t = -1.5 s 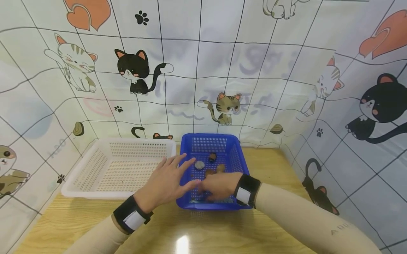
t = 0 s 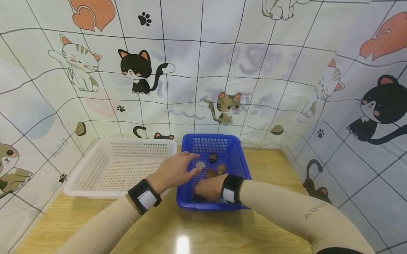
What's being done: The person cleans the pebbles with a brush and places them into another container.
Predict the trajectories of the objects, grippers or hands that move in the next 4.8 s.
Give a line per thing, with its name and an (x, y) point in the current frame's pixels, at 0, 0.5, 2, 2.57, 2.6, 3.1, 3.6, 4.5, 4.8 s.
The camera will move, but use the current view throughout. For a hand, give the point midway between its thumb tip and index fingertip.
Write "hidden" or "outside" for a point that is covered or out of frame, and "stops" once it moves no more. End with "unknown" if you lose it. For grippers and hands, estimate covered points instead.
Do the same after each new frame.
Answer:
green scrub brush with white bristles: (215, 201) (215, 201) (224, 185) (235, 169) (235, 169) (241, 157) stops
left hand: (203, 163) (203, 162) (206, 158) (210, 158) (211, 158) (216, 162) (221, 167) (231, 180) (229, 187)
right hand: (206, 202) (206, 202) (227, 180) (246, 172) (246, 171) (250, 162) (251, 159) (253, 164) (252, 165)

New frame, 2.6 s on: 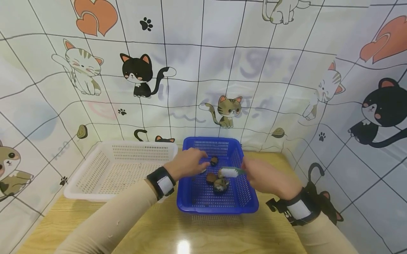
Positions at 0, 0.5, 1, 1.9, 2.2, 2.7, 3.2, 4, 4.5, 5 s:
green scrub brush with white bristles: (235, 172) (241, 160) (242, 158) (244, 160) (244, 159) (246, 158) (246, 157) (247, 154) (246, 153) (241, 156)
large mottled brown-green pebble: (221, 185) (221, 185) (221, 185) (227, 183) (228, 184) hidden hidden (226, 182) (222, 170) (217, 165)
left hand: (211, 161) (216, 165) (222, 170) (231, 184) (230, 190) (230, 188) (230, 188) (227, 186) (226, 174) (224, 167)
right hand: (247, 174) (250, 165) (251, 162) (254, 167) (252, 168) (253, 167) (254, 166) (255, 162) (255, 160) (249, 161)

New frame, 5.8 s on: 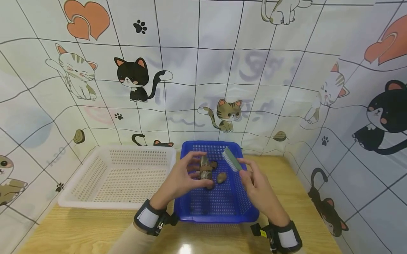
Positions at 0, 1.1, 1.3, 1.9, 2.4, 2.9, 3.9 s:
green scrub brush with white bristles: (236, 164) (217, 179) (217, 179) (218, 179) (218, 180) (219, 178) (220, 177)
right hand: (241, 166) (220, 178) (219, 179) (220, 177) (220, 179) (221, 176) (222, 175)

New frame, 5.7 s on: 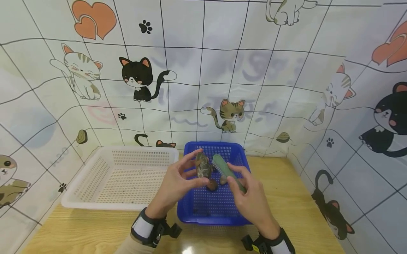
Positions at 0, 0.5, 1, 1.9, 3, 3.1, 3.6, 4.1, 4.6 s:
large mottled brown-green pebble: (203, 167) (209, 171) (203, 168) (208, 174) (205, 169) (202, 167) (207, 173) (206, 172) (204, 169)
left hand: (208, 164) (213, 169) (210, 166) (214, 171) (211, 168) (208, 166) (213, 171) (211, 168) (208, 164)
right hand: (229, 173) (229, 172) (225, 175) (227, 174) (225, 174) stops

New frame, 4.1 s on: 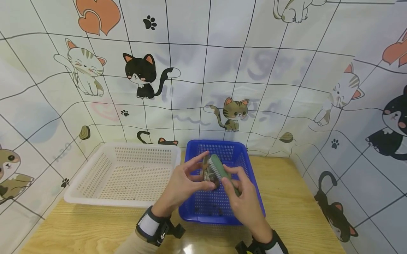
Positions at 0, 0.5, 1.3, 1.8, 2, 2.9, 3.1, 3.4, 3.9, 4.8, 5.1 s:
large mottled brown-green pebble: (209, 171) (207, 168) (206, 166) (212, 173) (210, 170) (212, 174) (213, 175) (206, 166) (209, 174) (202, 163) (207, 169)
left hand: (214, 168) (211, 163) (210, 162) (217, 169) (214, 166) (218, 170) (218, 171) (211, 163) (216, 168) (208, 162) (215, 167)

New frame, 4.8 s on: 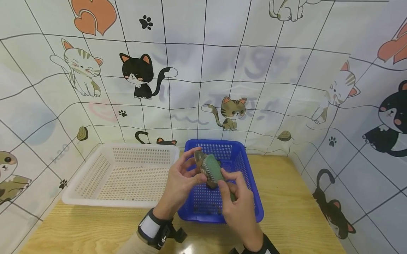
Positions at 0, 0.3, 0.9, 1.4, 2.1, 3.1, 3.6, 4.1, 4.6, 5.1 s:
green scrub brush with white bristles: (216, 176) (218, 174) (220, 173) (221, 172) (216, 176) (217, 175) (220, 173) (223, 171) stops
large mottled brown-green pebble: (200, 162) (205, 169) (204, 166) (212, 178) (203, 166) (200, 162) (202, 164) (196, 167) (203, 169) (204, 167)
left hand: (206, 161) (213, 166) (208, 162) (216, 170) (211, 163) (206, 160) (207, 161) (206, 162) (208, 166) (210, 165)
right hand: (223, 179) (223, 177) (226, 176) (227, 176) (222, 179) (223, 177) (225, 174) (229, 171) stops

